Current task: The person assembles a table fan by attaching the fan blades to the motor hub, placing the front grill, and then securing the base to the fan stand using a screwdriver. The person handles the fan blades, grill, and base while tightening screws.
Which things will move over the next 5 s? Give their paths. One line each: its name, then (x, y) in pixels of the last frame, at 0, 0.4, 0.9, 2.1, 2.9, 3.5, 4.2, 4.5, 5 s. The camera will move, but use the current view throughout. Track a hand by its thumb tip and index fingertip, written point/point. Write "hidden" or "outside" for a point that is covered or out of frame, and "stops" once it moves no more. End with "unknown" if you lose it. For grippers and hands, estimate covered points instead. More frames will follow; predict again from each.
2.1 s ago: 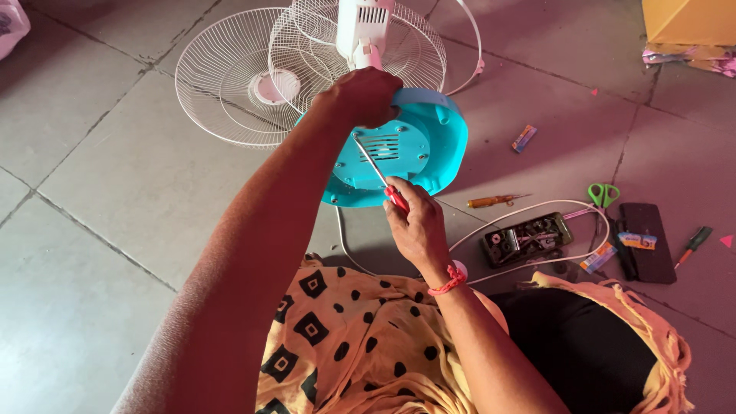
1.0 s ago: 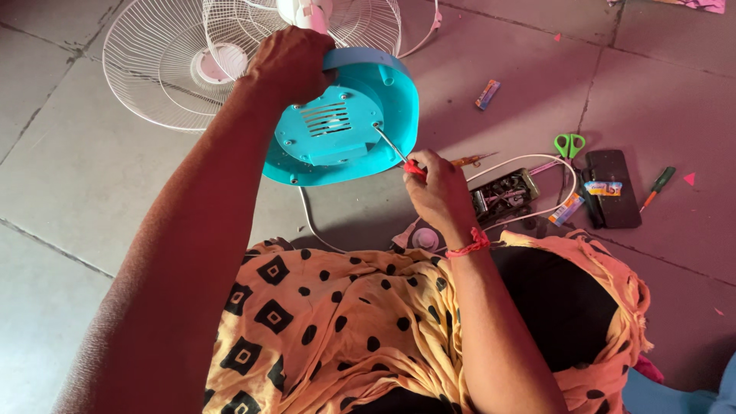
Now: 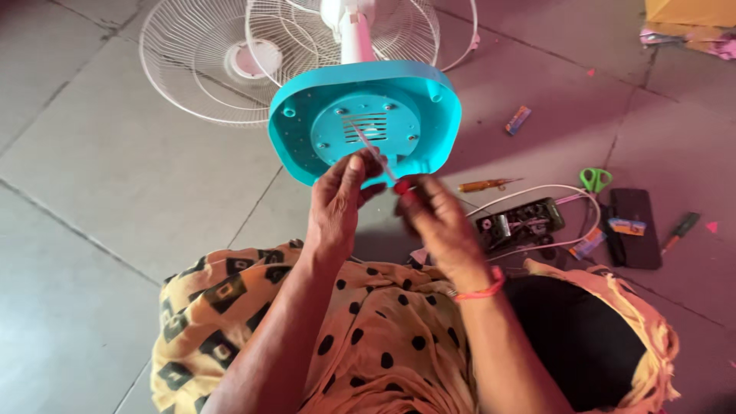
red-handled screwdriver: (390, 175) (341, 182) (315, 177) (383, 198) (392, 197) (385, 198) (408, 162) stops
left hand: (353, 149)/(367, 136) (319, 154)/(333, 157) (267, 149)/(284, 152) (354, 207)/(355, 201) (330, 201)/(333, 199) (338, 197)/(338, 192) (389, 96)/(373, 66) (393, 110)/(380, 84) (380, 100)/(382, 81)
right hand: (405, 192)/(395, 182) (365, 208)/(349, 210) (348, 213)/(352, 193) (423, 205)/(420, 186) (432, 203)/(434, 190) (416, 207)/(418, 200) (412, 182)/(408, 160) (407, 181)/(403, 161) (405, 181)/(400, 164)

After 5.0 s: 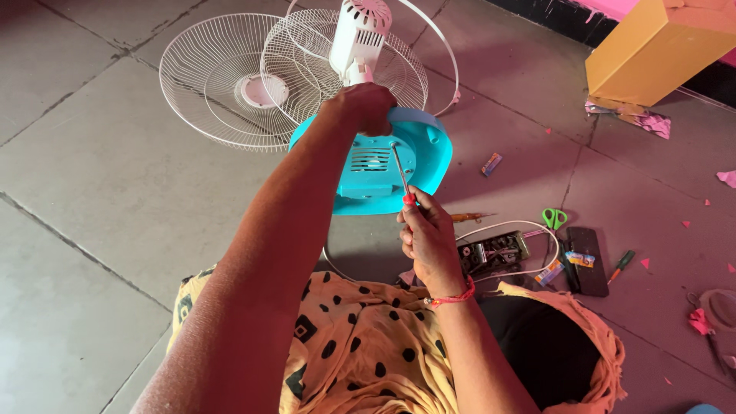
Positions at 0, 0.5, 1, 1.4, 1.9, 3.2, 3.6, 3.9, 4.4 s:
red-handled screwdriver: (407, 190) (398, 187) (403, 188) (408, 169) (402, 192) (418, 181) (420, 178) (417, 177) (409, 183)
left hand: (386, 133)/(388, 118) (384, 125)/(402, 120) (383, 127)/(401, 122) (382, 128)/(398, 120) (404, 119)/(388, 110) (420, 125)/(395, 117) (419, 114)/(399, 89) (420, 162)/(404, 178) (413, 106)/(399, 98)
right hand: (408, 202)/(402, 189) (407, 199)/(402, 191) (401, 201)/(401, 186) (414, 205)/(412, 173) (397, 194)/(399, 172) (415, 206)/(419, 180) (419, 196)/(424, 171) (413, 196)/(418, 182) (427, 202)/(408, 194)

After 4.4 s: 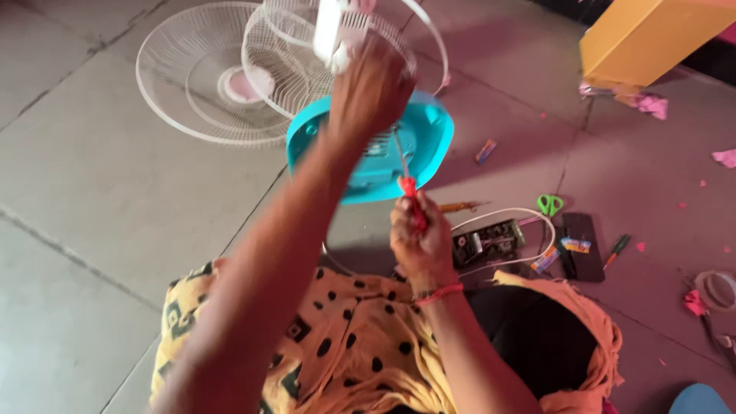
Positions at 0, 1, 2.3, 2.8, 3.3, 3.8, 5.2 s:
red-handled screwdriver: (406, 177) (423, 172) (326, 123) (327, 121) (329, 121) (328, 119) (378, 182)
table fan with turquoise base: (373, 140) (379, 141) (360, 129) (362, 129) (365, 130) (365, 129) (379, 139)
left hand: (409, 98)/(394, 90) (410, 125)/(393, 95) (329, 131)/(325, 139) (329, 130)/(326, 139) (330, 132)/(326, 140) (329, 129)/(327, 139) (378, 124)/(358, 111)
right hand: (425, 197)/(405, 189) (424, 184)/(429, 171) (403, 127)/(404, 132) (401, 126)/(404, 133) (404, 126)/(403, 134) (402, 126)/(407, 133) (384, 195)/(376, 199)

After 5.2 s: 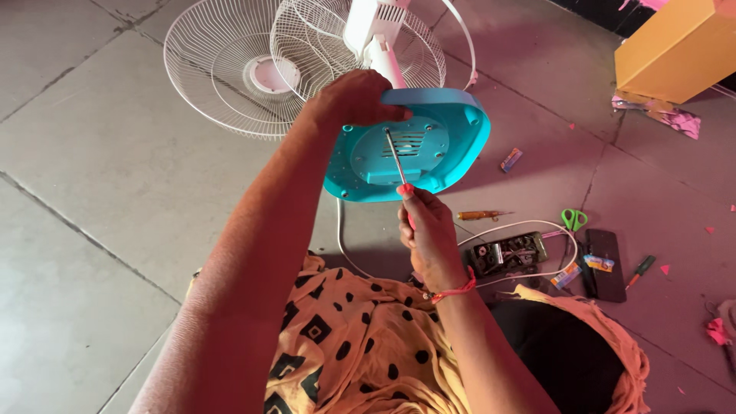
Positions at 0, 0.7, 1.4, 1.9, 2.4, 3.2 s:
red-handled screwdriver: (403, 179) (402, 169) (397, 181) (395, 166) (396, 181) (401, 185)
left hand: (405, 121)/(384, 106) (390, 116)/(383, 103) (394, 117)/(388, 106) (396, 125)/(387, 103) (403, 149)/(397, 165) (391, 116)/(381, 107)
right hand: (408, 193)/(399, 196) (402, 195)/(404, 183) (399, 198)/(396, 177) (406, 207)/(406, 169) (398, 195)/(397, 182) (405, 196)/(399, 184)

